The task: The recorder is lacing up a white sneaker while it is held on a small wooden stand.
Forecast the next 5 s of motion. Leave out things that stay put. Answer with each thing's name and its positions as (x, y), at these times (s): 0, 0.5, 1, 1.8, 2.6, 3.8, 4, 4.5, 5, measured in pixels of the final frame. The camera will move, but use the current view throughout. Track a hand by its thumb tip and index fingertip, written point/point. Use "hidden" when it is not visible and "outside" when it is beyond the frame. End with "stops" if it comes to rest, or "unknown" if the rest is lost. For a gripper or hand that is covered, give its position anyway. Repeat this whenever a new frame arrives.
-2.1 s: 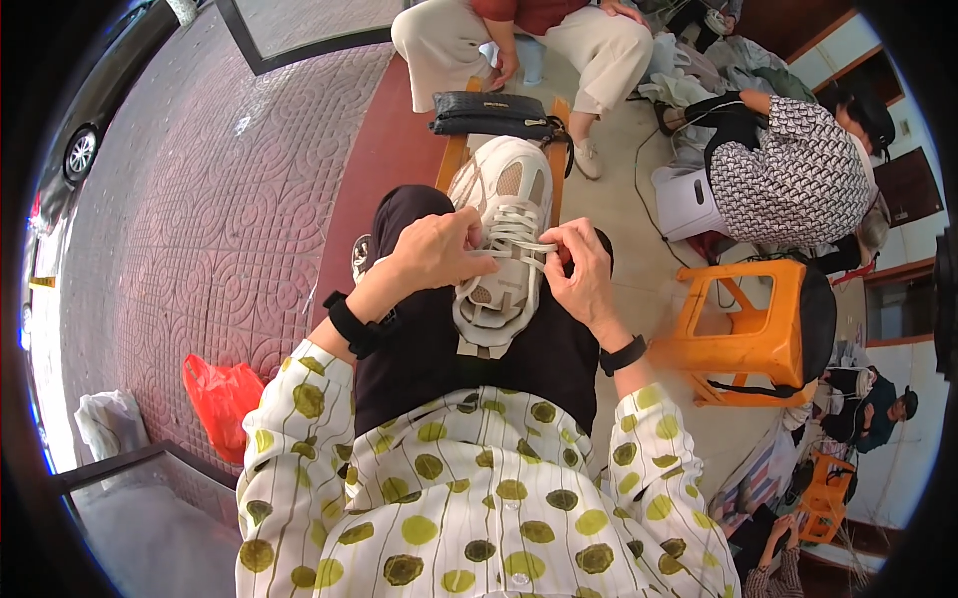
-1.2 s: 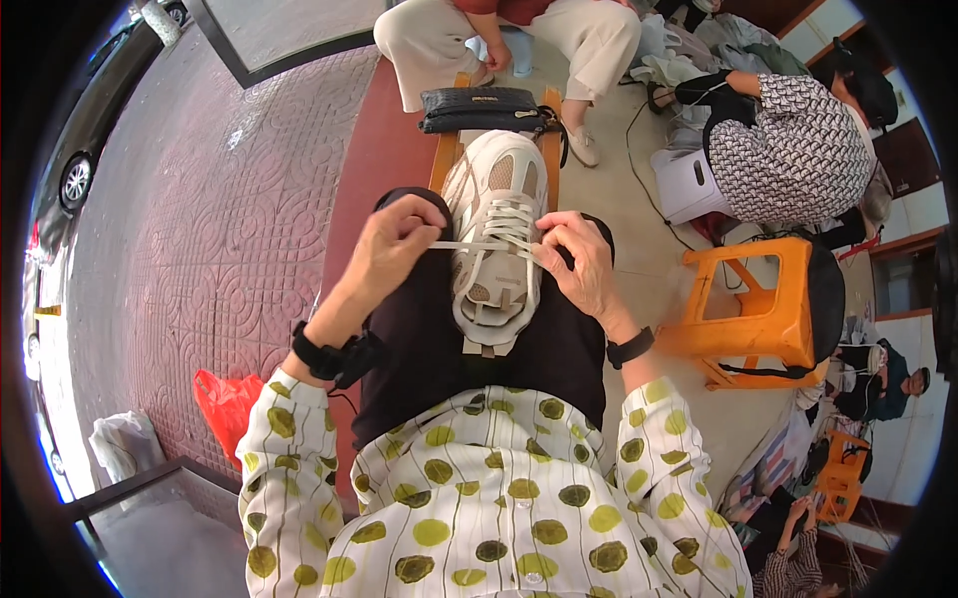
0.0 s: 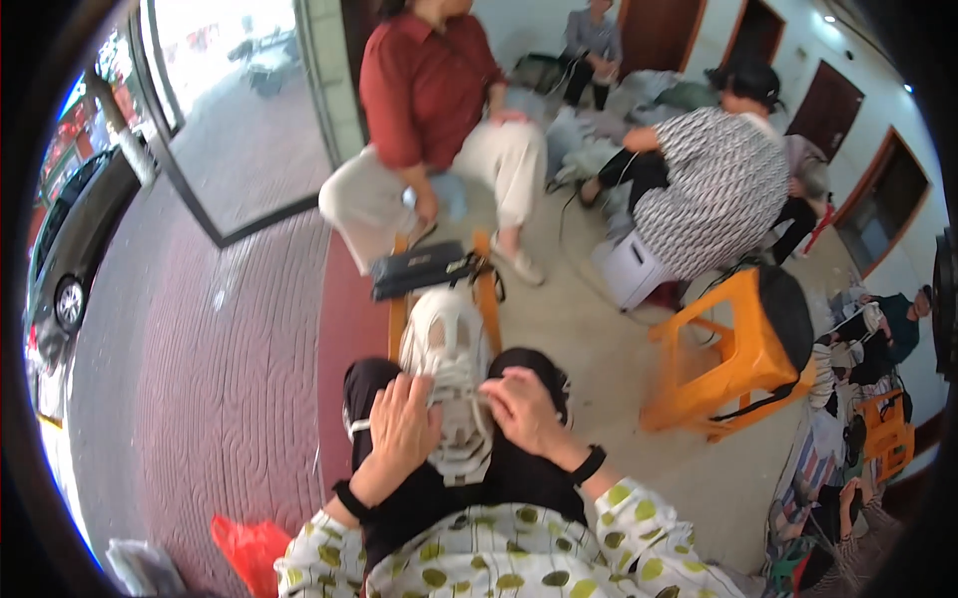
left hand: (431, 409)/(428, 382) (430, 406)/(428, 379) (429, 413)/(419, 383) (342, 467)/(344, 463) (403, 408)/(415, 393) (342, 437)/(346, 435) (339, 446)/(345, 447) (349, 472)/(357, 472) (361, 504)/(368, 504)
right hand: (492, 399)/(486, 388) (475, 415)/(469, 383) (486, 411)/(476, 381) (588, 403)/(586, 395) (508, 400)/(499, 384) (516, 400)/(509, 384) (501, 412)/(492, 398) (581, 406)/(575, 398) (575, 460)/(574, 460)

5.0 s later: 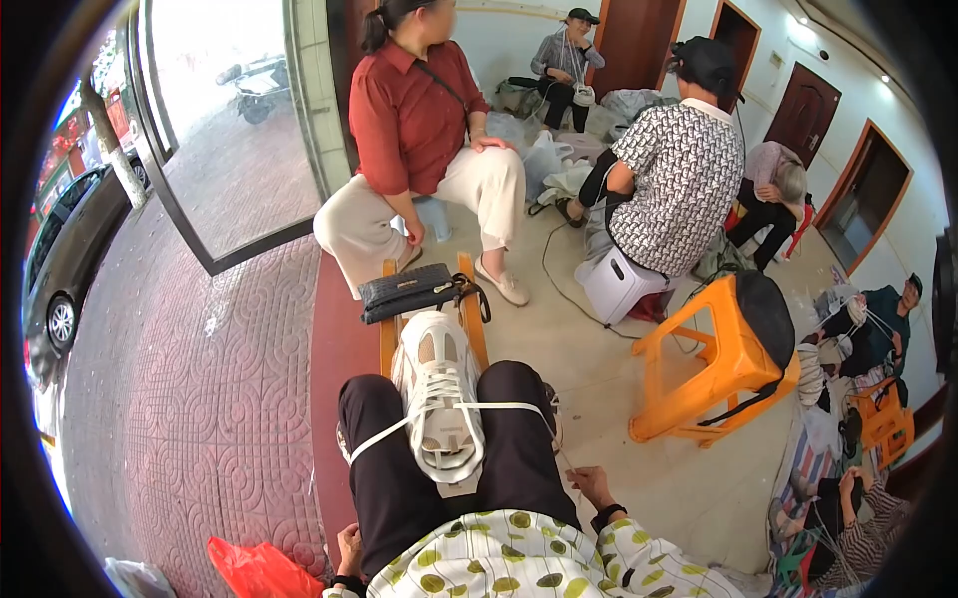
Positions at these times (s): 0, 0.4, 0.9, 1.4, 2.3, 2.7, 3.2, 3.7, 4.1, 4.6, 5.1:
left hand: (358, 525)/(365, 525) (371, 549)/(374, 550) (368, 544)/(371, 548) (337, 507)/(346, 516) (414, 393)/(410, 390) (411, 401)/(398, 400) (417, 403)/(401, 400) (413, 408)/(406, 408) (434, 430)/(416, 411) (418, 414)/(416, 397) (416, 433)/(425, 417)
right hand: (566, 473)/(565, 473) (577, 491)/(576, 489) (577, 514)/(582, 518) (587, 425)/(578, 425) (477, 390)/(468, 380) (478, 394)/(473, 380) (474, 395)/(470, 375) (477, 397)/(472, 377) (468, 421)/(470, 378) (474, 408)/(469, 371) (469, 408)/(463, 374)

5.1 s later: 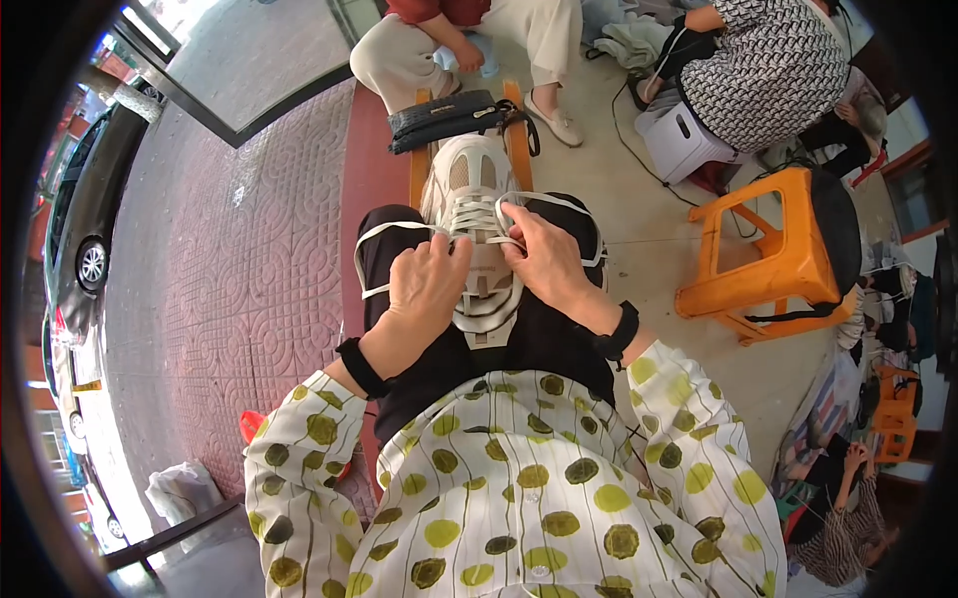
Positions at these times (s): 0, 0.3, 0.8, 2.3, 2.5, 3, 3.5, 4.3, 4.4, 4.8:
left hand: (445, 274)/(457, 255) (441, 274)/(450, 251) (451, 267)/(461, 253) (462, 275)/(463, 228) (463, 279)/(464, 225) (464, 272)/(464, 218) (455, 276)/(458, 237) (453, 274)/(459, 243) (453, 274)/(459, 243) (451, 281)/(449, 248)
right hand: (509, 248)/(504, 206) (509, 253)/(504, 209) (508, 253)/(503, 210) (530, 247)/(522, 223) (529, 250)/(521, 226) (523, 246)/(517, 223) (519, 242)/(513, 219) (516, 244)/(511, 223) (516, 245)/(511, 224) (553, 247)/(544, 229)

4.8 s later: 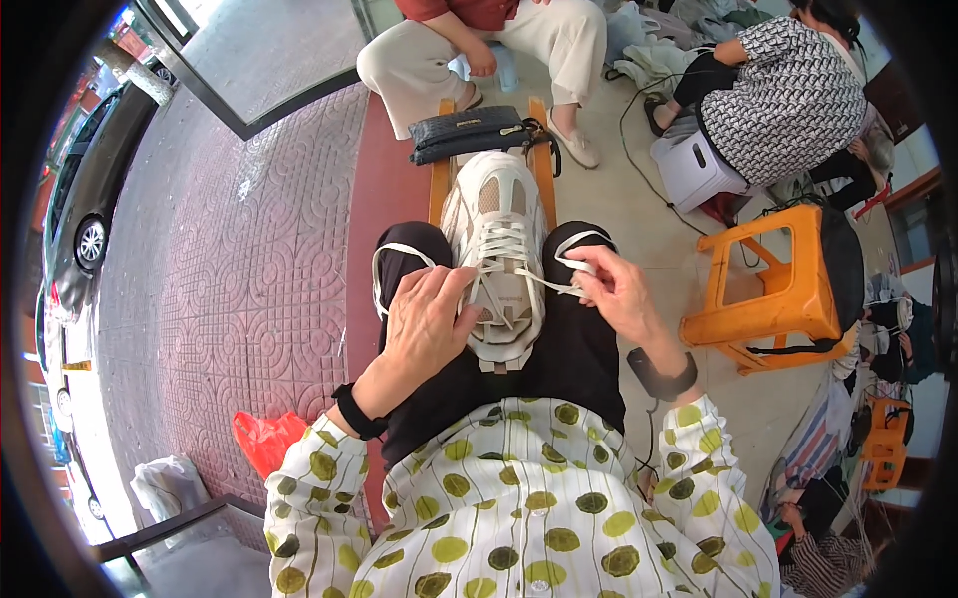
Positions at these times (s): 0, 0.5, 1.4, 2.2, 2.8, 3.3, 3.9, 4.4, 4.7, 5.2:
left hand: (472, 306)/(473, 273) (474, 307)/(474, 268) (474, 307)/(473, 270) (437, 311)/(442, 293) (467, 273)/(458, 245) (476, 288)/(475, 256) (476, 293)/(475, 260) stops
right hand: (577, 277)/(569, 258) (571, 277)/(568, 264) (578, 279)/(573, 265) (595, 256)/(592, 227) (541, 250)/(531, 233) (532, 291)/(531, 243) (544, 297)/(539, 262) (525, 266)/(510, 238) (526, 265)/(503, 232) (527, 266)/(496, 231)

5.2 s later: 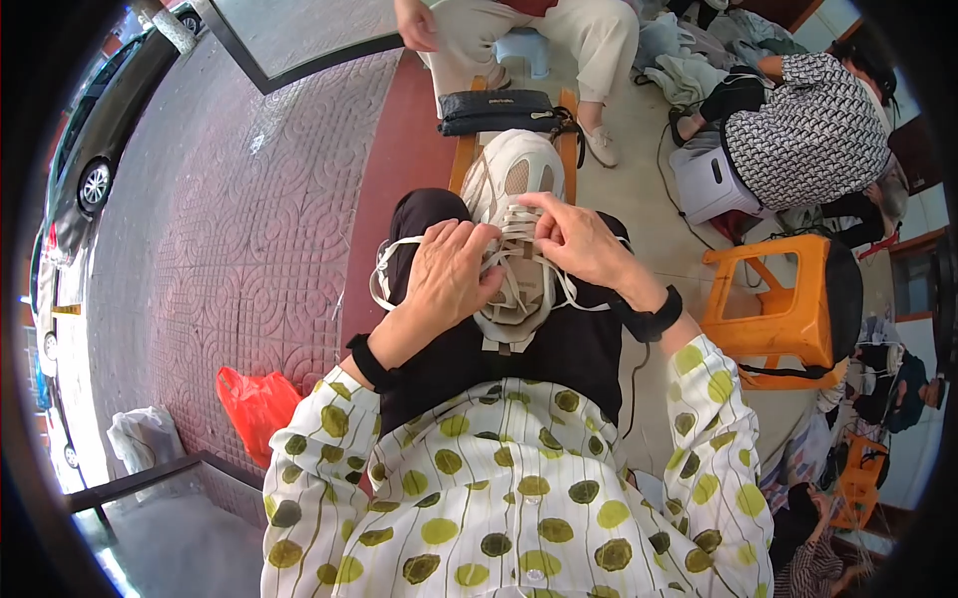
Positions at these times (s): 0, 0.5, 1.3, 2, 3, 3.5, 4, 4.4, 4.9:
white shoelace: (516, 236) (523, 210) (509, 222) (524, 233) (494, 236) (491, 242) (503, 236) (509, 226) (510, 224)
left hand: (494, 268)/(496, 235) (505, 224)/(503, 205) (500, 228)/(496, 228) (499, 237)/(480, 232) (328, 205)/(324, 219) (262, 241)/(267, 263) (271, 319)/(279, 312) (475, 253)/(473, 203) (505, 253)/(491, 203)
right hand: (546, 244)/(520, 206) (546, 216)/(537, 179) (529, 223)/(521, 192) (580, 291)/(575, 253) (545, 291)/(544, 232) (549, 287)/(545, 234) (551, 270)/(550, 224) (542, 231)/(530, 201) (541, 231)/(520, 190)

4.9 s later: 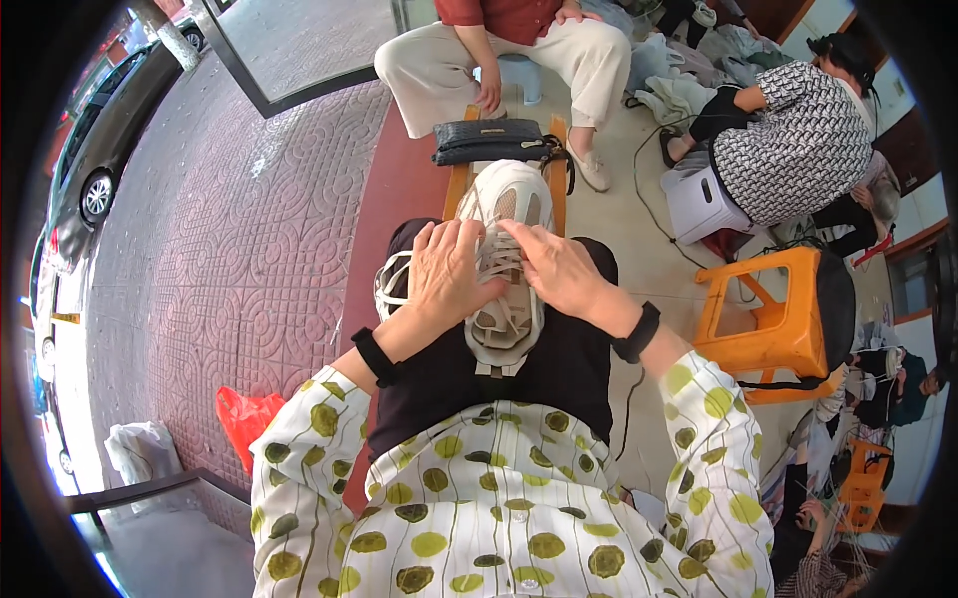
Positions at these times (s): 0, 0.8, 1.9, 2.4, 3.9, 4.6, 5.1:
white shoelace: (500, 254) (523, 254) (521, 259) (509, 253) (496, 254) (520, 242) (504, 258)
left hand: (495, 283)/(480, 235) (498, 274)/(479, 228) (503, 281)/(487, 229) (499, 281)/(482, 225) (500, 280)/(485, 226) (501, 250)/(507, 230) (495, 246)/(496, 232)
right hand: (529, 261)/(508, 221) (720, 291)/(720, 291) (659, 287)/(656, 264) (527, 252)/(518, 222) (511, 253)/(497, 218) (525, 194)/(520, 202) (504, 259)/(496, 260)

